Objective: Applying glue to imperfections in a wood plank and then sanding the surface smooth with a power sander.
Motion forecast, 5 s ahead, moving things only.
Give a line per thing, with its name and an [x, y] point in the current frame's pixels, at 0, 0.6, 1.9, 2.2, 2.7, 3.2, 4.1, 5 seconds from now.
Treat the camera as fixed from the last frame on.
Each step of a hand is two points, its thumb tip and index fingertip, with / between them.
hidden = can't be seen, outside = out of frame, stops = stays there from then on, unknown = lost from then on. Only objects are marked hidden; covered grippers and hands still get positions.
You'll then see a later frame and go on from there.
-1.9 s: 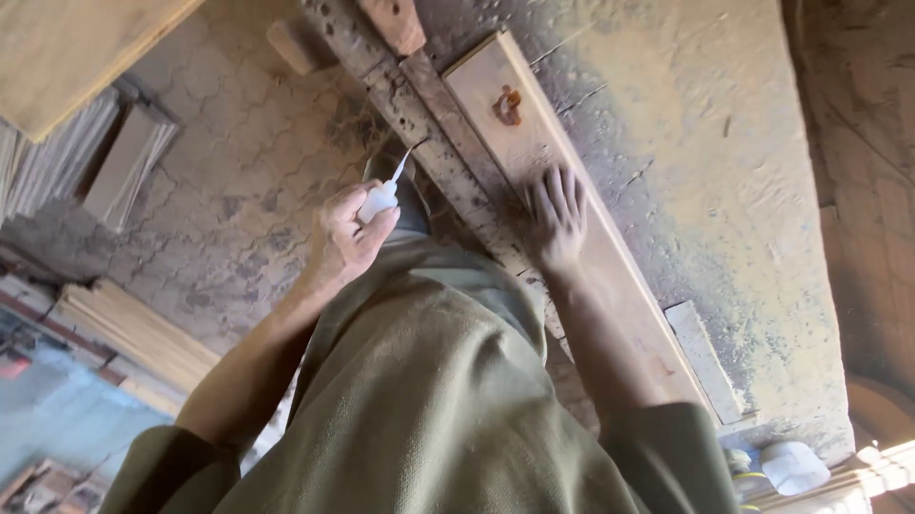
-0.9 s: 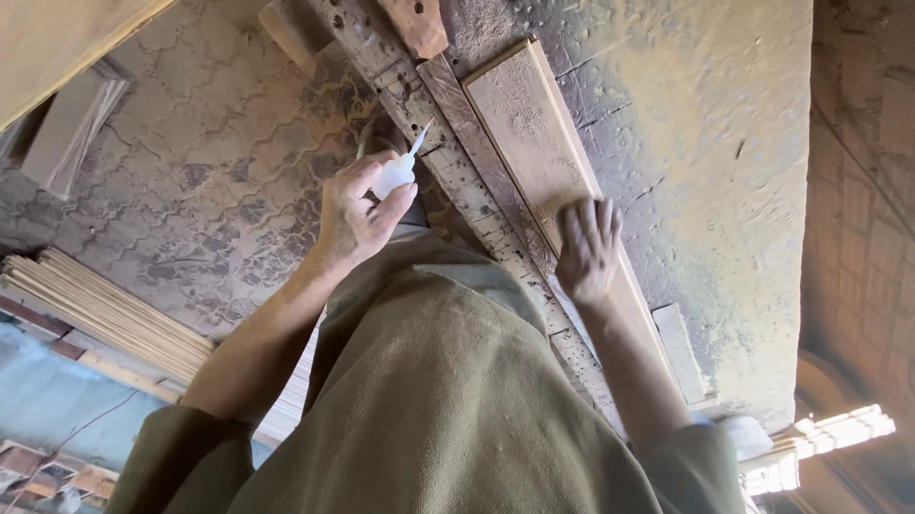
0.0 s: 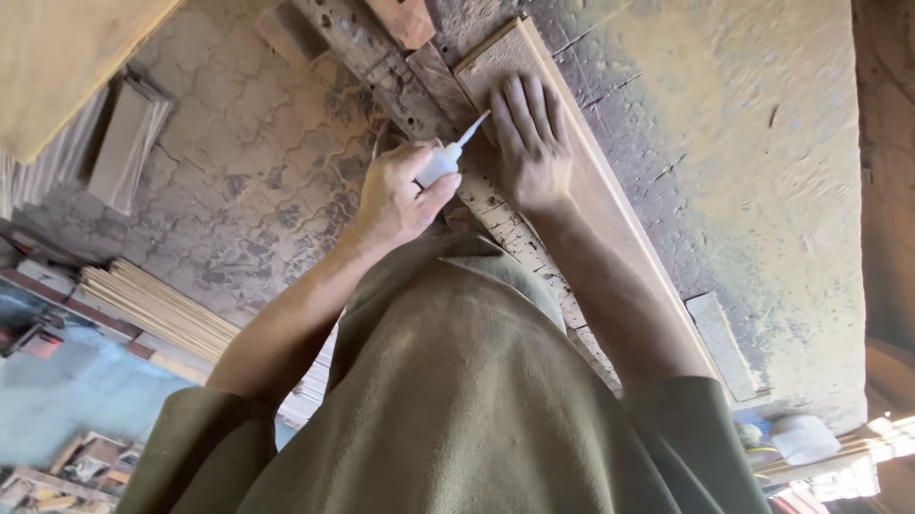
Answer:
small white glue bottle with nozzle: [440, 163] [487, 148] [494, 155] [492, 140] [477, 144] [490, 147] [348, 128] [362, 111]
left hand: [460, 165]/[451, 161] [500, 156]/[478, 158] [503, 163]/[489, 167] [500, 145]/[488, 151] [486, 152]/[474, 157] [495, 163]/[478, 166] [364, 137]/[355, 122] [382, 114]/[357, 127]
right hand: [499, 120]/[496, 101] [560, 226]/[569, 190] [559, 224]/[567, 189] [559, 225]/[568, 190] [558, 226]/[568, 191] [566, 225]/[575, 193] [434, 90]/[449, 33] [502, 130]/[502, 104]

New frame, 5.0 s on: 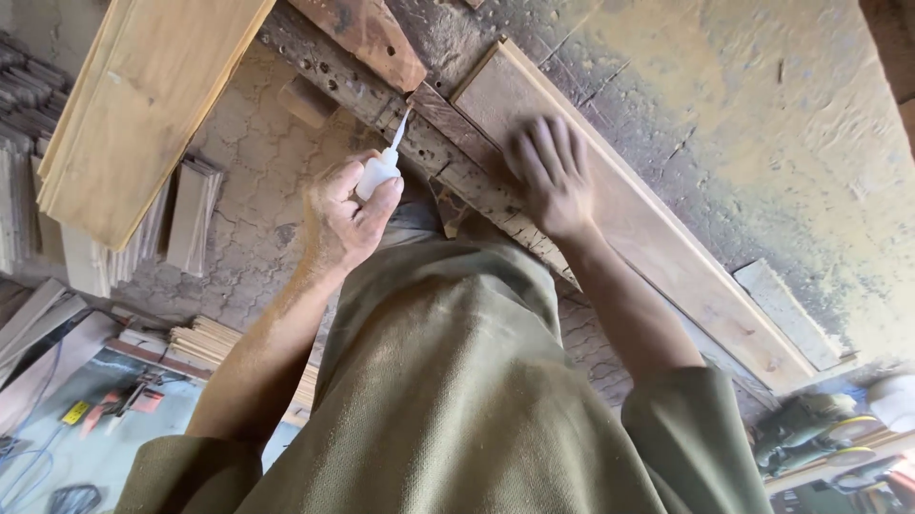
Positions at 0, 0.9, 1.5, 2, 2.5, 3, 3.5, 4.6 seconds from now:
small white glue bottle with nozzle: [379, 176] [386, 165] [417, 185] [468, 168] [482, 176] [472, 166] [457, 159] [691, 354]
folded sandpaper disc: hidden [477, 102] [504, 180] [602, 208] [600, 208] [598, 201] [585, 204] [746, 377]
left hand: [397, 175]/[377, 191] [409, 175]/[386, 177] [436, 189]/[422, 185] [478, 177]/[463, 181] [492, 182]/[478, 189] [480, 171]/[466, 179] [473, 182]/[455, 183] [693, 362]/[675, 358]
right hand: [517, 155]/[513, 130] [479, 135]/[480, 107] [511, 191]/[495, 163] [588, 218]/[601, 190] [592, 226]/[602, 193] [590, 221]/[600, 187] [581, 212]/[586, 182] [733, 377]/[757, 372]

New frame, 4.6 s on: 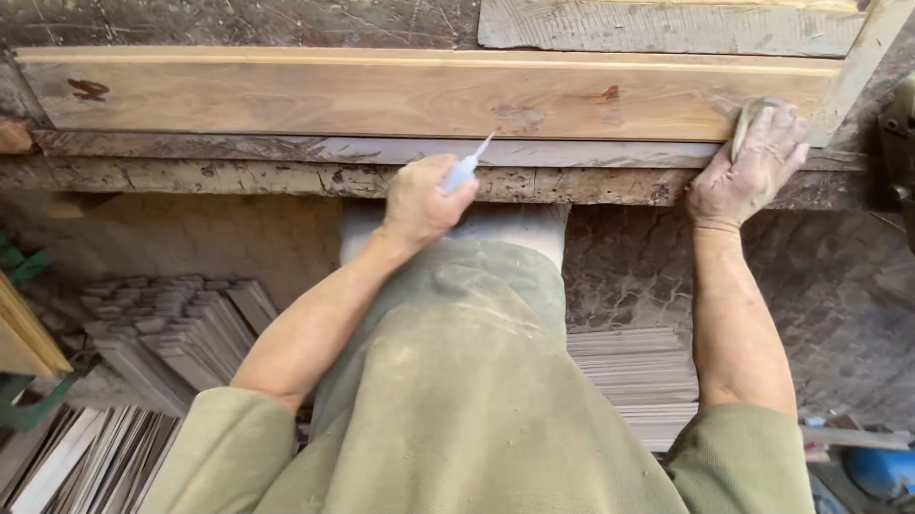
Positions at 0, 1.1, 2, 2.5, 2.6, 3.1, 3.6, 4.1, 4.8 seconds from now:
small white glue bottle with nozzle: [459, 173] [601, 152] [687, 181] [708, 193] [694, 177] [495, 208] [398, 344] [492, 262] [589, 230]
folded sandpaper disc: [749, 126] [705, 155] [838, 201] [834, 198] [836, 197] [858, 151] [382, 195] [735, 257] [800, 156]
left hand: [463, 180]/[453, 191] [606, 160]/[583, 172] [696, 183]/[674, 191] [715, 195]/[692, 203] [703, 183]/[681, 191] [510, 215]/[498, 203] [412, 344]/[398, 333] [510, 272]/[497, 259] [613, 233]/[592, 221]
right hand: [733, 141]/[754, 106] [709, 165]/[719, 137] [797, 211]/[844, 189] [797, 204]/[841, 188] [797, 205]/[842, 185] [824, 165]/[859, 141] [407, 202]/[382, 202] [715, 262]/[725, 247] [747, 182]/[781, 152]

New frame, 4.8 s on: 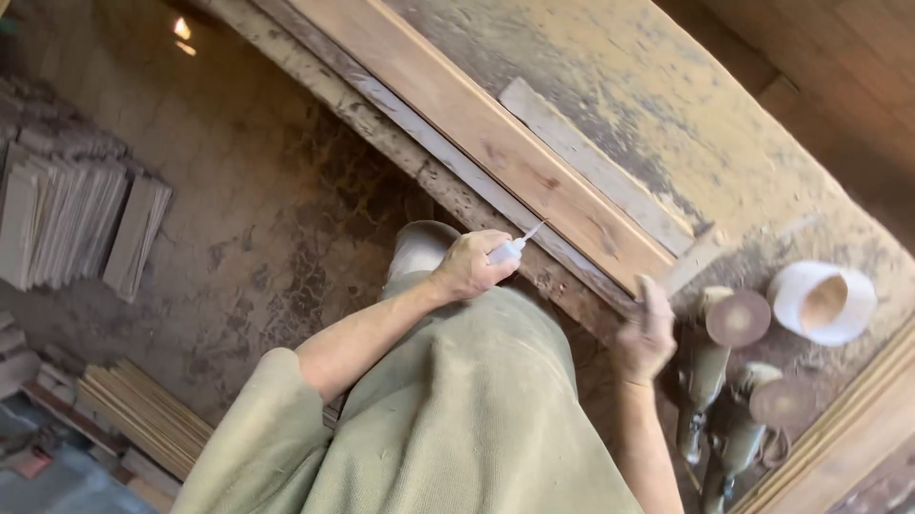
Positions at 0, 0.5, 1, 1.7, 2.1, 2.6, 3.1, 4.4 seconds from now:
small white glue bottle with nozzle: [508, 251] [307, 85] [342, 51] [461, 63] [646, 234] [752, 308] hidden [791, 180]
folded sandpaper disc: [650, 297] [413, 76] [465, 153] [542, 265] [815, 490] [821, 322] stops
power sander with yellow-rimmed disc: [745, 424] [745, 424] [745, 424] [745, 424] [745, 424] [800, 453] outside [548, 128]
left hand: [520, 260]/[513, 250] [306, 66]/[304, 64] [331, 33]/[318, 43] [467, 54]/[474, 41] [672, 256]/[686, 234] [771, 308]/[790, 309] [618, 230]/[620, 218] [485, 201]/[468, 217]
right hand: [617, 302]/[641, 287] [356, 35]/[357, 10] [342, 83]/[346, 67] [533, 258]/[536, 254] [824, 491]/[825, 493] [734, 438]/[779, 446] outside [504, 137]/[519, 142]

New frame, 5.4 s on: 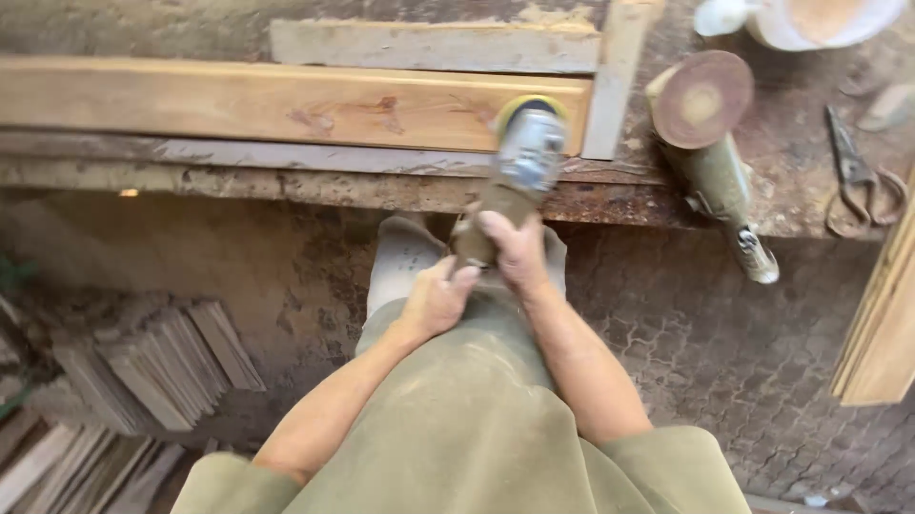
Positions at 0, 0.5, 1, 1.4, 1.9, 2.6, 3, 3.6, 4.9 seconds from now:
power sander with yellow-rimmed disc: [512, 178] [458, 174] [467, 172] [451, 169] [471, 168] [458, 181] [298, 173] [414, 185] [315, 167]
left hand: [478, 270]/[469, 274] [442, 264]/[439, 276] [443, 260]/[436, 273] [432, 262]/[427, 277] [423, 263]/[417, 267] [383, 268]/[390, 271] [290, 268]/[308, 287] [387, 271]/[381, 285] [281, 264]/[297, 278]
right hand: [471, 214]/[483, 197] [416, 218]/[428, 196] [421, 215]/[433, 192] [409, 215]/[427, 187] [405, 216]/[417, 195] [348, 219]/[364, 200] [234, 228]/[252, 194] [367, 232]/[387, 206] [243, 225]/[262, 195]

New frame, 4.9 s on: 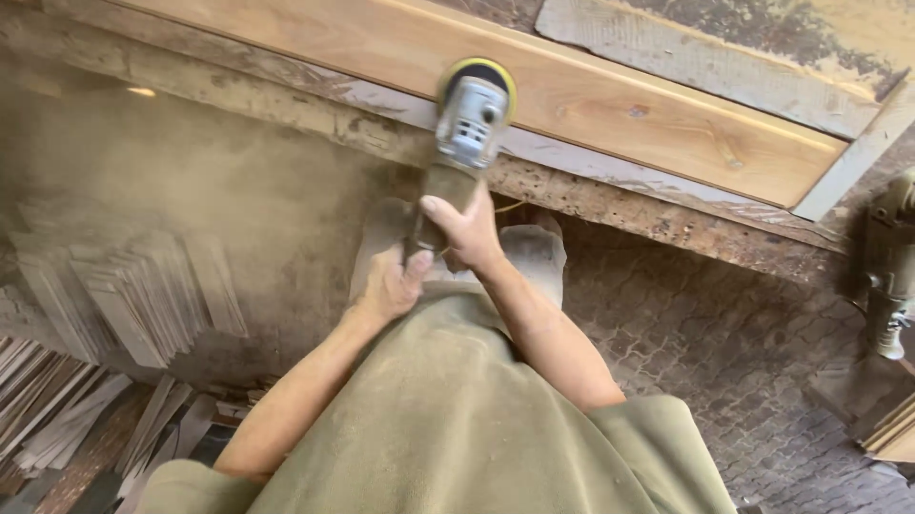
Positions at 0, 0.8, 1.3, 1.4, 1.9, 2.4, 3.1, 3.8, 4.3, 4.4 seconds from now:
power sander with yellow-rimmed disc: [462, 154] [463, 160] [745, 236] [780, 228] [529, 165] [684, 205] [511, 160] [548, 163] [139, 74] [87, 71]
left hand: [432, 253]/[423, 267] [453, 261]/[435, 275] [668, 294]/[621, 279] [698, 288]/[642, 274] [511, 260]/[491, 269] [607, 274]/[570, 262] [473, 252]/[451, 261] [488, 240]/[472, 243] [163, 180]/[189, 207] [124, 179]/[157, 208]
right hand: [421, 204]/[443, 177] [430, 211]/[453, 182] [706, 241]/[695, 224] [741, 236]/[725, 214] [497, 212]/[516, 183] [649, 221]/[643, 202] [459, 198]/[477, 178] [524, 179]/[526, 169] [102, 124]/[126, 102] [60, 123]/[87, 97]

